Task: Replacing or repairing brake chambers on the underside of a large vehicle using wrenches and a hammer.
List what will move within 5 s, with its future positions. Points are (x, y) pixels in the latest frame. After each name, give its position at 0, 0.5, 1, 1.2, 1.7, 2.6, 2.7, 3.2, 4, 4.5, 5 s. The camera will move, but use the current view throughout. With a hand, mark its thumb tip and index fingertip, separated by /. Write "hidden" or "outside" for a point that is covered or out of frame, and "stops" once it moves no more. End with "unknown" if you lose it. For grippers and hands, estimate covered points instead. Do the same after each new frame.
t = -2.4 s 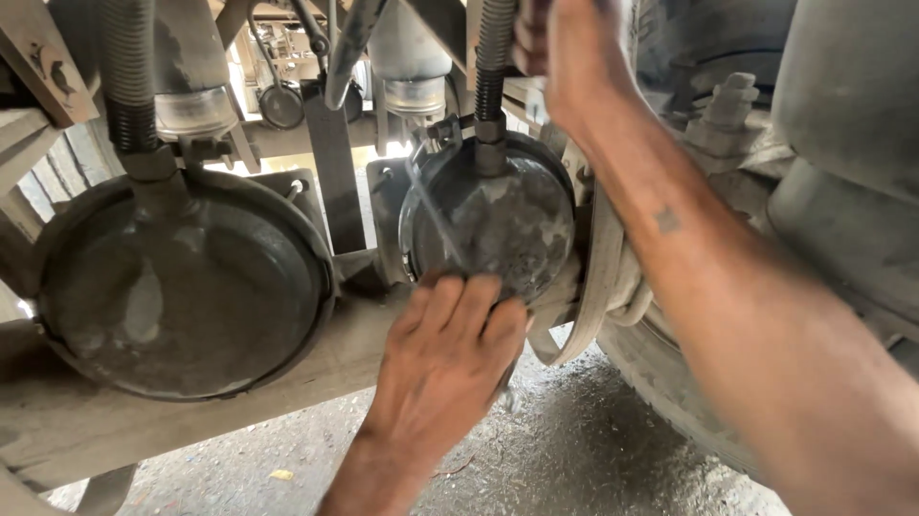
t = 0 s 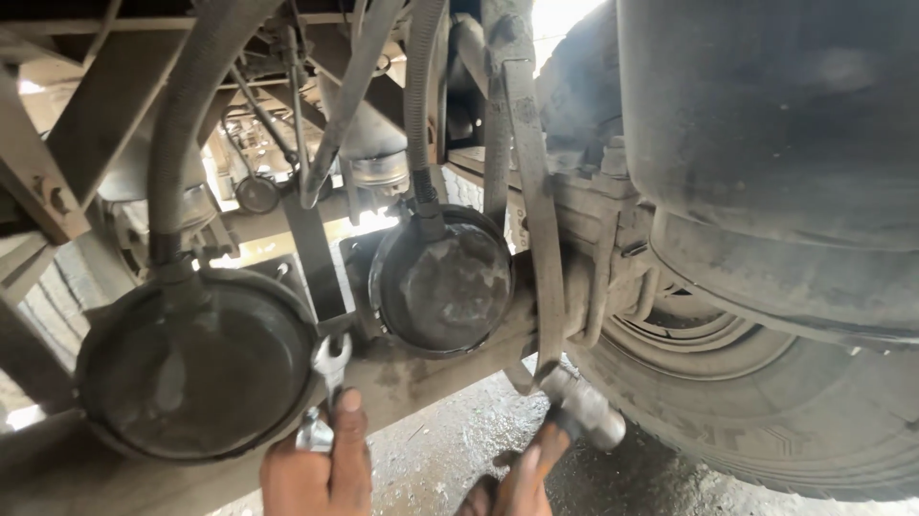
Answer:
offset ring wrench: (314, 434) (293, 432) (285, 421) (291, 427) (298, 421) (300, 416) (304, 411) (324, 409) (308, 423) (300, 412) (302, 407)
open-end wrench: (333, 394) (317, 390) (308, 381) (314, 386) (322, 382) (322, 378) (325, 373) (345, 375) (329, 386) (320, 377) (323, 377)
orange-handled hammer: (557, 437) (572, 462) (600, 444) (487, 402) (477, 409) (486, 397) (488, 393) (497, 393) (539, 426) (529, 426) (524, 423)
left hand: (355, 398)/(356, 443) (333, 398)/(334, 453) (331, 382)/(333, 440) (337, 388)/(341, 427) (336, 386)/(343, 436) (338, 382)/(343, 433) (338, 380)/(344, 424) (360, 374)/(358, 432) (345, 390)/(347, 439) (337, 376)/(344, 425) (337, 378)/(344, 430)
right hand: (530, 457)/(505, 461) (581, 446)/(528, 458) (617, 439)/(553, 435) (487, 402)/(446, 439) (488, 409)/(447, 451) (514, 395)/(472, 430) (496, 388)/(460, 429) (509, 387)/(466, 438) (496, 430)/(495, 450) (493, 416)/(488, 450) (482, 419)/(480, 454)

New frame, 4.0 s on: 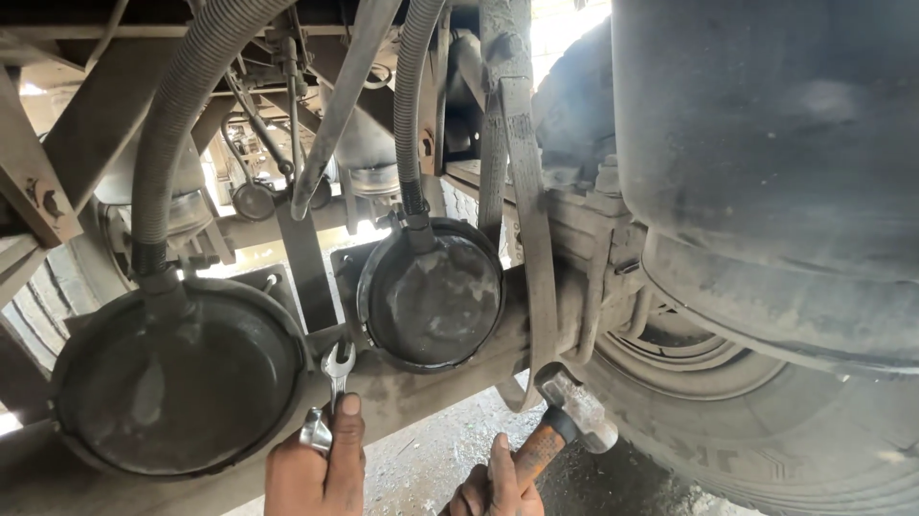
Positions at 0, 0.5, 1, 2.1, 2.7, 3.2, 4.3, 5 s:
offset ring wrench: (316, 433) (309, 422) (311, 417) (279, 414) (273, 417) (264, 421) (278, 431) (290, 417)
open-end wrench: (337, 397) (330, 388) (333, 388) (300, 380) (294, 382) (287, 385) (302, 394) (314, 384)
orange-handled hammer: (543, 444) (533, 444) (528, 442) (425, 474) (549, 493) (546, 471) (543, 479) (523, 466)
left hand: (354, 401)/(354, 450) (347, 388)/(352, 437) (347, 389)/(351, 441) (317, 386)/(325, 435) (314, 391)/(320, 435) (304, 389)/(318, 437) (321, 401)/(327, 443) (330, 390)/(335, 446)
right hand: (499, 446)/(498, 467) (497, 433)/(492, 467) (486, 436)/(483, 470) (425, 503)/(438, 448) (551, 483)/(516, 487) (549, 460)/(514, 465) (518, 462)/(508, 479) (487, 455)/(488, 475)

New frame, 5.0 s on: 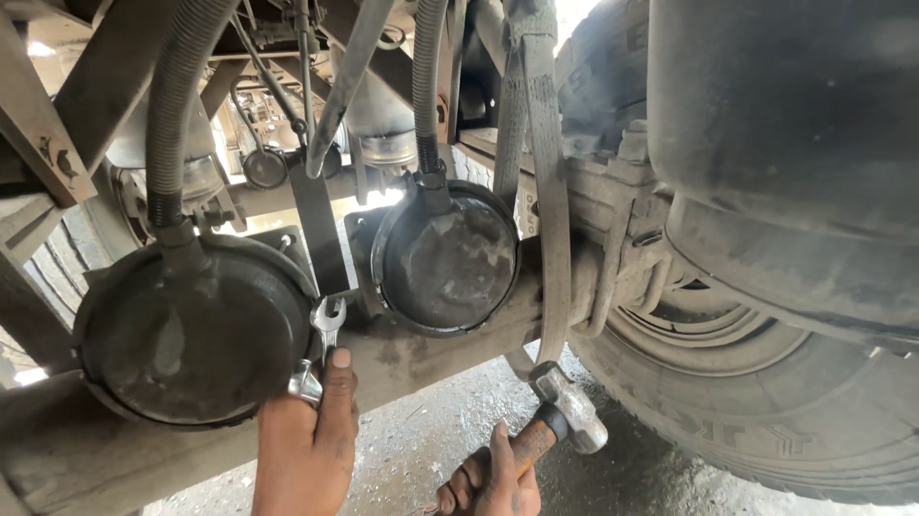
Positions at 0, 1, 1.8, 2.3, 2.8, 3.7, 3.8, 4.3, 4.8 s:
offset ring wrench: (304, 384) (312, 387) (340, 365) (350, 377) (346, 382) (398, 438) (399, 437) (245, 369) (267, 188)
open-end wrench: (327, 353) (335, 357) (363, 341) (372, 357) (369, 362) (440, 373) (448, 371) (530, 275) (490, 178)
left hand: (344, 360)/(349, 415) (350, 361)/(354, 406) (377, 344)/(375, 396) (385, 360)/(398, 400) (380, 362)/(394, 405) (332, 340)/(429, 326) (323, 337)/(430, 320) (184, 306)/(303, 312) (174, 157)/(294, 147)

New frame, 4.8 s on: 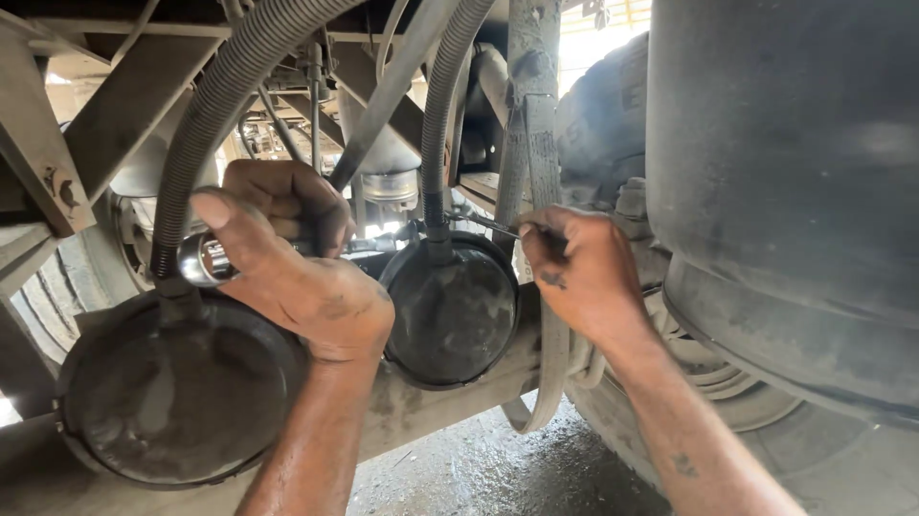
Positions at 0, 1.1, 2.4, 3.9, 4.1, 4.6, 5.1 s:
offset ring wrench: (294, 249) (382, 314) (433, 326) (438, 326) (443, 328) (435, 317) (431, 318)
open-end wrench: (503, 229) (498, 221) (483, 217) (460, 167) (451, 155) (444, 150) hidden
left hand: (212, 227)/(320, 206) (402, 316)/(408, 290) (436, 301)/(404, 289) (444, 304)/(415, 291) (446, 304)/(416, 291) (509, 321)/(491, 321) (508, 384)/(482, 386)
right hand: (529, 228)/(525, 225) (512, 205)/(517, 207) (496, 234)/(498, 230) (458, 152)/(463, 135) (455, 114)/(448, 109) (440, 96)/(431, 78) (437, 72)/(427, 99)

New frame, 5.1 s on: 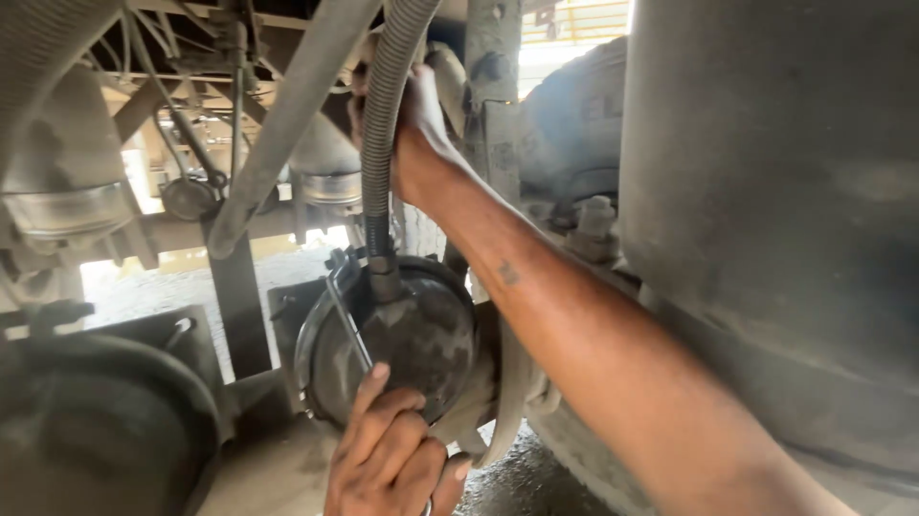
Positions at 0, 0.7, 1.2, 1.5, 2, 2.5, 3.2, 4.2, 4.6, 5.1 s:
offset ring wrench: (368, 365) (366, 373) (297, 444) (297, 404) (280, 256) (340, 227) (383, 371) (398, 250) (382, 377) (308, 408)
left hand: (465, 452)/(432, 454) (394, 442)/(393, 432) (346, 400)/(334, 409) (329, 350)/(318, 355) (333, 256)/(342, 286) (373, 245)/(366, 257) (418, 440)/(404, 454) (425, 257)/(435, 266) (427, 454)/(407, 450) (379, 361)/(350, 383)
right hand: (381, 52)/(368, 85) (376, 35)/(361, 96) (396, 60)/(373, 94) (397, 64)/(376, 96) (403, 58)/(380, 85) (371, 72)/(366, 102) (413, 56)/(385, 99) (414, 62)/(383, 90) (418, 58)/(380, 103) (419, 68)/(389, 98)

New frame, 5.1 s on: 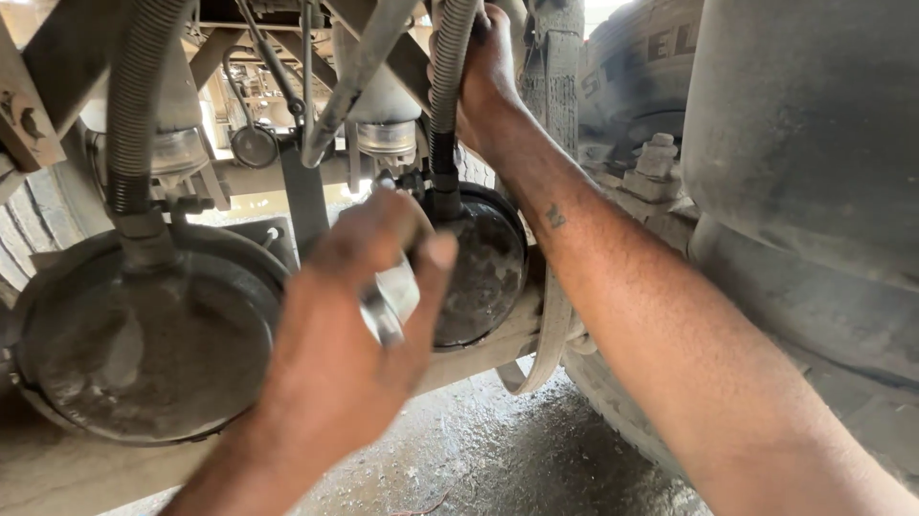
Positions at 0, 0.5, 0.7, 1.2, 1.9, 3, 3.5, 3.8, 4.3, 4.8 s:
offset ring wrench: (385, 280) (372, 142) (386, 124) (455, 169) (420, 290) (545, 148) (458, 300) (435, 289) (330, 238) (339, 248)
left hand: (445, 243)/(417, 266) (429, 142)/(426, 186) (441, 144)/(430, 212) (506, 148)/(494, 201) (509, 360)/(467, 352) (555, 134)/(523, 157) (517, 392)/(510, 379) unknown
right hand: outside/(445, 29) outside/(437, 24) (462, 2)/(438, 25) outside/(440, 19) outside/(434, 35) outside/(433, 52) outside/(437, 58) (436, 8)/(424, 48) outside/(431, 37) (452, 8)/(432, 30)

